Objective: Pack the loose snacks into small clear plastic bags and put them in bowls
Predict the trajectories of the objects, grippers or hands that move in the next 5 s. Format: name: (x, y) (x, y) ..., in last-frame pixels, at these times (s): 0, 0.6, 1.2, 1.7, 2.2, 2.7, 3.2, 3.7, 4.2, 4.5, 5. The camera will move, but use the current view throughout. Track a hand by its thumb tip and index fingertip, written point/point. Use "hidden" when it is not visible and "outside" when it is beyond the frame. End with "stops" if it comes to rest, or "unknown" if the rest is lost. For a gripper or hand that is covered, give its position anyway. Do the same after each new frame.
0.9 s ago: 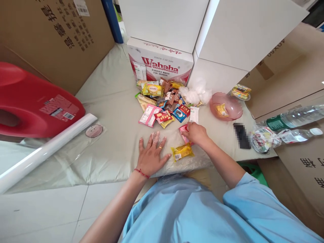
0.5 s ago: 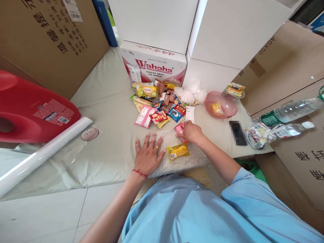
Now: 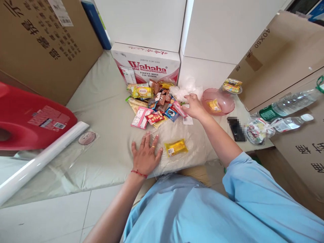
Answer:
yellow snack packet: (176, 147) (176, 147) (167, 154) (170, 151) (169, 148) (169, 148) (170, 145) (165, 147) (165, 145) (168, 144) (163, 143)
pink snack packet: (180, 109) (171, 111) stops
clear plastic bag: (175, 150) (175, 151) (169, 158) (164, 159) (164, 155) (168, 142) (166, 141) (164, 146) (167, 145) (174, 144) (163, 143)
left hand: (161, 148)/(158, 136) (162, 177)/(171, 171) (152, 154)/(154, 154) (145, 174)/(147, 175) (144, 171)/(148, 169) (146, 135)/(145, 129) (167, 151)/(171, 145) (149, 156)/(157, 153) (159, 146)/(159, 148) (172, 155)/(174, 146) (168, 157)/(173, 151)
right hand: (182, 107)/(183, 98) (200, 162)/(198, 162) (184, 172)/(186, 158) (174, 157)/(171, 150) (181, 183)/(175, 165) (186, 133)/(183, 128) (170, 129)/(168, 127) (172, 153)/(161, 153) (170, 155)/(163, 154) (185, 144)/(180, 141) (168, 142)/(166, 144)

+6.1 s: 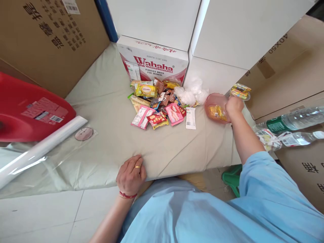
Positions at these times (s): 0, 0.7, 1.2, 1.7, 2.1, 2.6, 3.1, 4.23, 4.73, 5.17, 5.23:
clear plastic bag: hidden (196, 101) (186, 140) (183, 147) (176, 148) (172, 148) (165, 157) (168, 148) (167, 150) (167, 153) (167, 154)
left hand: (140, 164)/(145, 159) (140, 164)/(144, 160) (184, 152)/(183, 148) (160, 144)/(155, 146) (171, 150)/(169, 154) (162, 155)/(161, 158) (160, 151)/(159, 155) (163, 160)/(159, 146) (145, 146)/(148, 150) (140, 151)/(138, 151) (137, 152)/(137, 150)

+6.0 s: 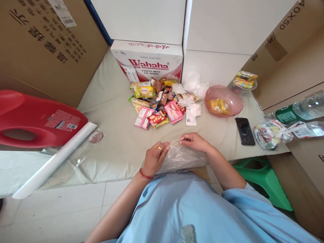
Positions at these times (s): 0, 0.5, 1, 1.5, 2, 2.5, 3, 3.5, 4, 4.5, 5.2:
pink snack packet: (174, 111) (174, 111) (174, 111) (174, 111) (174, 111) (174, 111) (174, 111) (173, 112) (165, 103) (128, 116) (123, 113)
pink and white snack packet: (144, 117) (144, 117) (144, 117) (144, 117) (144, 117) (141, 117) (134, 121) (134, 121) (134, 121) (132, 124) (125, 117)
clear plastic bag: (181, 155) (173, 144) (187, 152) (191, 152) (184, 143) (181, 144) (180, 146) (181, 147) (179, 147) stops
left hand: (167, 147)/(169, 148) (142, 136)/(137, 134) (162, 139)/(164, 139) (182, 149)/(182, 149) (163, 124)/(161, 126) (160, 124)/(155, 119) (168, 142)/(167, 134) (169, 149)/(169, 137) stops
right hand: (180, 141)/(181, 140) (192, 119)/(192, 118) (186, 146)/(181, 142) (192, 136)/(188, 131) (187, 170)/(181, 163) (172, 178)/(164, 166) (176, 173)/(170, 165) (177, 112)/(180, 111) (164, 112)/(163, 95) (128, 113)/(126, 113) (135, 121)/(119, 108)

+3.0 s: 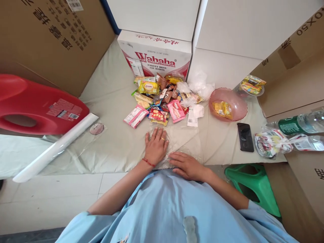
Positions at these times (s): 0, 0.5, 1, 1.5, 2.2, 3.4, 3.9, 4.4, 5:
pink snack packet: (176, 111) (176, 111) (169, 101) (130, 111) (125, 108) (173, 137) (171, 140) stops
pink and white snack packet: (136, 116) (136, 116) (136, 116) (133, 119) (128, 112) (172, 138) (171, 142) stops
clear plastic bag: (180, 146) (181, 147) (178, 147) (178, 148) (179, 149) (176, 151) (167, 150) (167, 142) (169, 139)
left hand: (168, 140)/(168, 132) (169, 147)/(169, 136) (168, 148)/(169, 137) (168, 149)/(168, 137) (167, 148)/(167, 137) (160, 144)/(161, 133) (141, 160)/(153, 148) (143, 145)/(144, 149) (161, 148)/(169, 141)
right hand: (173, 172)/(167, 164) (180, 112)/(183, 110) (167, 111)/(168, 93) (131, 108)/(129, 108) (137, 117)/(123, 102) (172, 147)/(169, 130) (187, 163)/(179, 155) (190, 144)/(188, 145) (170, 127)/(170, 120)

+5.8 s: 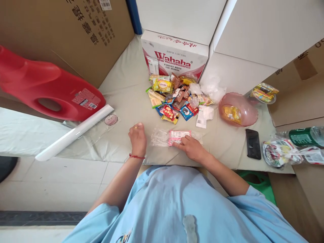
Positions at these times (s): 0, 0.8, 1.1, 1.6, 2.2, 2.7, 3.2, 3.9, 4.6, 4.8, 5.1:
pink snack packet: (179, 138) (180, 136) (181, 137) (176, 132) (179, 133) (179, 131) hidden hidden (235, 105) stops
pink and white snack packet: (179, 139) (180, 137) (181, 138) (176, 133) (179, 133) (179, 132) hidden hidden (235, 106) stops
clear plastic bag: (173, 138) (181, 136) (184, 137) (176, 132) (179, 133) (179, 131) hidden hidden (235, 105) stops
clear plastic bag: (208, 113) (208, 113) (208, 113) (208, 113) (208, 113) (208, 113) (208, 113) (208, 113) (180, 133) (187, 134) (190, 138)
left hand: (143, 126)/(147, 126) (181, 143)/(184, 138) (178, 149)/(185, 139) (173, 150)/(183, 140) (171, 138)/(172, 134) (156, 144)/(158, 141) (160, 146)/(164, 144) (160, 147)/(164, 144) (177, 134)/(174, 135) (172, 134)/(170, 137) (174, 138)/(172, 139)
right hand: (182, 146)/(172, 144) (191, 142)/(185, 140) (196, 139)/(197, 137) (179, 133)/(175, 134) (174, 149)/(172, 136) (186, 135)/(180, 131) unknown

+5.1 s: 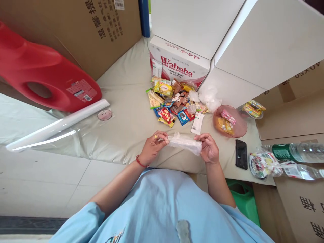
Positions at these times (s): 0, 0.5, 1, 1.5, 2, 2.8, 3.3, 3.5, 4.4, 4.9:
clear plastic bag: (184, 143) (170, 148) (169, 139) (179, 138) (180, 138) (169, 140) (175, 139) (177, 143) (195, 147) (198, 154)
crumpled clear plastic bag: hidden (176, 143) (215, 120) (218, 139) (218, 139) (208, 118) stops
left hand: (170, 142)/(167, 142) (161, 143)/(161, 143) (155, 141)/(155, 142) (173, 154)/(174, 152) (170, 139)/(167, 142) (162, 141)/(159, 146) (161, 134)/(160, 144) (159, 136)/(157, 147) (181, 144)/(180, 137) (197, 147)/(196, 153)
right hand: (204, 137)/(198, 138) (179, 143)/(177, 138) (209, 124)/(211, 119) (180, 142)/(181, 141) (195, 144)/(194, 142) (205, 120)/(204, 115) (189, 141)/(188, 142) (195, 136)/(195, 138) (198, 150)/(196, 155) (203, 155)/(199, 164)

